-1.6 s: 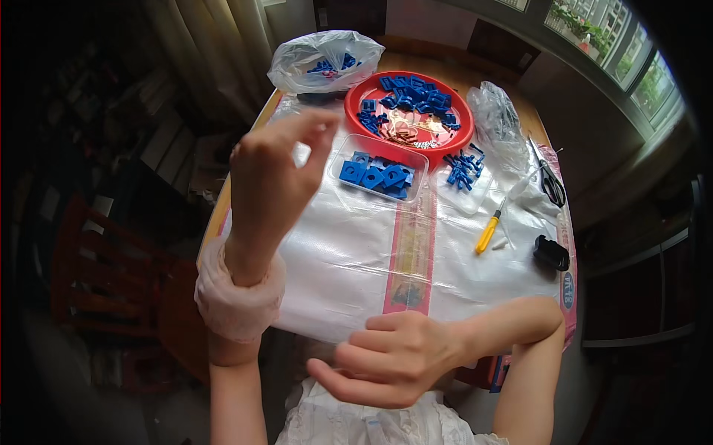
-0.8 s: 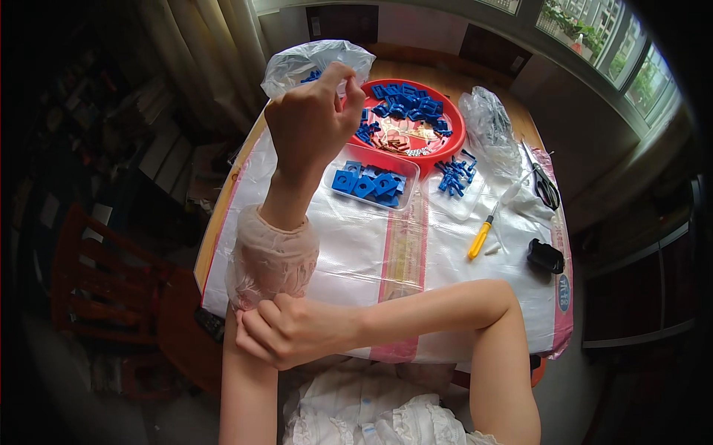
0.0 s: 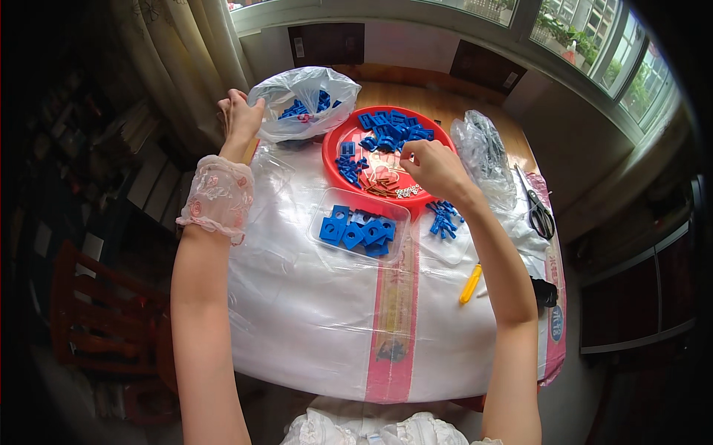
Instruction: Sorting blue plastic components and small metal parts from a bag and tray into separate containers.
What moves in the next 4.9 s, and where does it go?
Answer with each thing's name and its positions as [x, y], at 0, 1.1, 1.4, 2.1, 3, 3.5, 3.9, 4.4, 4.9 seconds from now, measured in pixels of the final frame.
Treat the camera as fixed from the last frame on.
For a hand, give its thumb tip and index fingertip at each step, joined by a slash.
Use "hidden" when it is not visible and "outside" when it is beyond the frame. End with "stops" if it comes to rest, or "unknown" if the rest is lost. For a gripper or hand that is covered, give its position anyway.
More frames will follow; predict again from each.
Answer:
handful of blue plastic parts: hidden hidden hidden hidden [323, 98] [400, 114] [417, 120] [418, 115] hidden
handful of blue plastic parts: hidden hidden hidden hidden hidden hidden [291, 111] [377, 108] [391, 119]
left hand: [262, 102]/[238, 95] [288, 134]/[297, 105] [286, 138]/[295, 115] [295, 120]/[297, 119] [304, 137]/[289, 128] [298, 126]/[281, 116] [290, 114]/[287, 106] [379, 112]/[372, 108] [392, 126]/[381, 109]
right hand: [405, 163]/[405, 161] [339, 122]/[338, 111] [312, 115]/[311, 112] [321, 116]/[316, 106] [312, 106]/[317, 93] [394, 100]/[391, 101] [405, 118]/[407, 111] [415, 116]/[411, 113] [411, 117]/[410, 106]

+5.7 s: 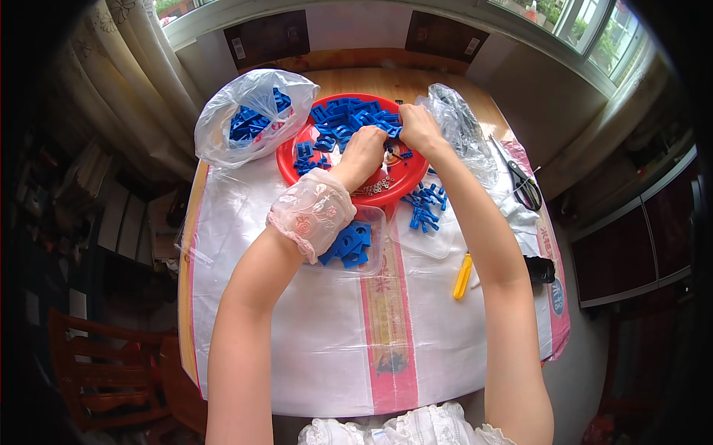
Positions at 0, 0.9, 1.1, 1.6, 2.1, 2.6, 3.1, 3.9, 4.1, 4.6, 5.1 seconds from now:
bunch of brass pins: hidden hidden hidden hidden hidden hidden [336, 187] [341, 171] [348, 170] [403, 226] [300, 256]
left hand: [381, 143]/[387, 136] [365, 172]/[380, 168] [364, 170]/[378, 165] [326, 173]/[336, 161] [223, 376]/[216, 359] [384, 360]/[391, 349] [383, 334]/[394, 329] [378, 327]/[387, 322] [377, 328]/[386, 323] [378, 330]/[387, 326] [382, 334]/[390, 329]
right hand: [405, 129]/[402, 123] [401, 164]/[398, 155] [404, 156]/[400, 150] [359, 180]/[357, 168] [352, 192]/[354, 172] [345, 188]/[350, 173] [344, 188]/[346, 172] [347, 177]/[352, 174] [357, 174]/[362, 172] [410, 231]/[417, 223] [313, 263]/[316, 250]

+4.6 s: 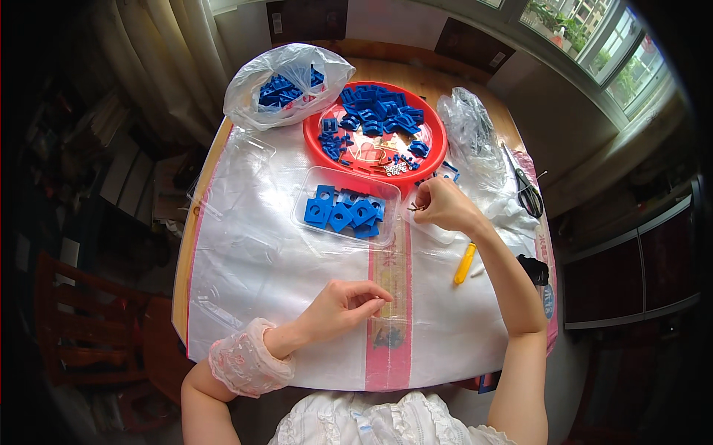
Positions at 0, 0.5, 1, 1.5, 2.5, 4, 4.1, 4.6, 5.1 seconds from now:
bunch of brass pins: [414, 208] [320, 214] [243, 257] stops
bunch of brass pins: hidden hidden hidden hidden hidden [358, 170] [361, 168] [250, 245] [253, 264]
right hand: [419, 215]/[426, 209] [329, 226]/[334, 214] [256, 243]/[257, 234] [391, 158]/[380, 150] [379, 159]/[376, 148] [367, 171]/[364, 162] [371, 170]/[369, 159] [267, 246]/[264, 237] [333, 142]/[330, 141]

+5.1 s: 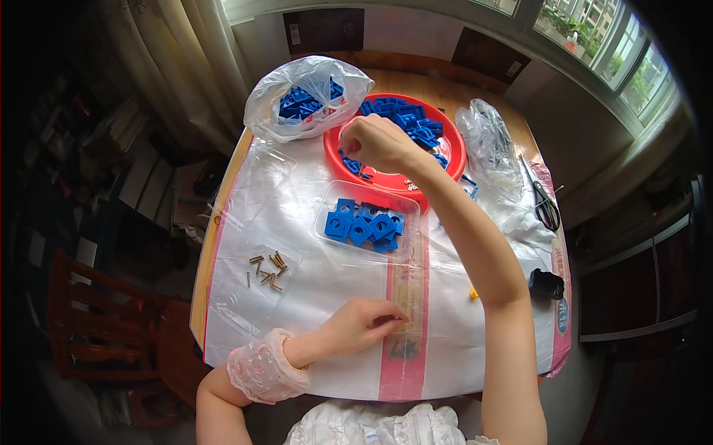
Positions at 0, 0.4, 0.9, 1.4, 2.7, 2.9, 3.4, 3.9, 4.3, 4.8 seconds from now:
few brass pins: hidden hidden hidden [363, 174] [383, 165] [378, 168] [307, 192] [267, 267] stops
single brass pin: hidden hidden hidden hidden hidden hidden hidden hidden [422, 173] [399, 164]
right hand: [355, 155]/[352, 154] [371, 172]/[363, 168] [384, 166]/[384, 164] [371, 176]/[369, 173] [387, 158]/[388, 155] [379, 164]/[382, 156] [324, 194]/[323, 188] [310, 215]/[311, 210] [432, 166]/[430, 164] [405, 165]/[410, 162]

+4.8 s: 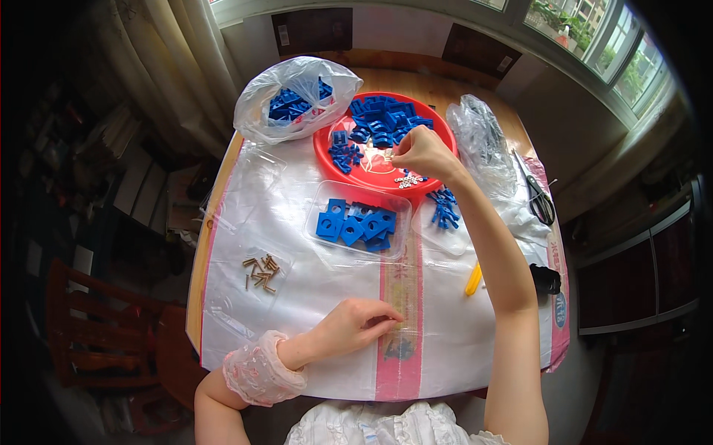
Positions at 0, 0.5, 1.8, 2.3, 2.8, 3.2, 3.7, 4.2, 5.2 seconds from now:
white plastic bag of blue parts: [296, 99] [296, 99] [293, 101] [291, 102] [290, 92] [287, 56] [360, 280] [378, 345] [378, 357]
single brass pin: [391, 162] [262, 265] hidden hidden hidden hidden hidden hidden hidden
left hand: [393, 325]/[400, 319] [392, 326]/[399, 321] [393, 336]/[403, 326] [246, 101]/[217, 115] [267, 83]/[262, 88] [255, 29]/[258, 36] [256, 191]/[278, 196] [328, 302]/[337, 292] [355, 397]/[339, 365]
right hand: [397, 163]/[402, 161] [271, 257]/[276, 249] [297, 91]/[295, 77] [315, 83]/[338, 49] [323, 57]/[320, 53] [335, 13]/[330, 8] [465, 232]/[441, 218] [463, 329]/[455, 311] [438, 372]/[426, 308]

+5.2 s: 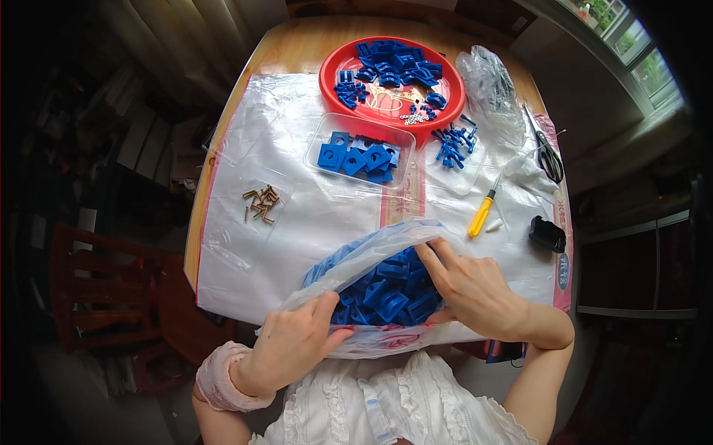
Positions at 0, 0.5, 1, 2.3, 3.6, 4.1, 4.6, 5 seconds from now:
large handful of blue plastic parts: hidden hidden [398, 267] [398, 256] [416, 47] [409, 52] stops
left hand: [348, 336]/[332, 299] [376, 321]/[365, 246] [393, 312]/[391, 254] [386, 275]/[393, 251] [409, 44]/[411, 48] [402, 53]/[396, 51] [396, 68]/[400, 66] [401, 95]/[404, 97]
right hand: [435, 315]/[425, 242] [435, 308]/[409, 239] [437, 298]/[405, 238] [415, 276]/[387, 228] [413, 57]/[413, 44] [413, 55]/[414, 45] [423, 35]/[419, 31] [427, 61]/[428, 51]

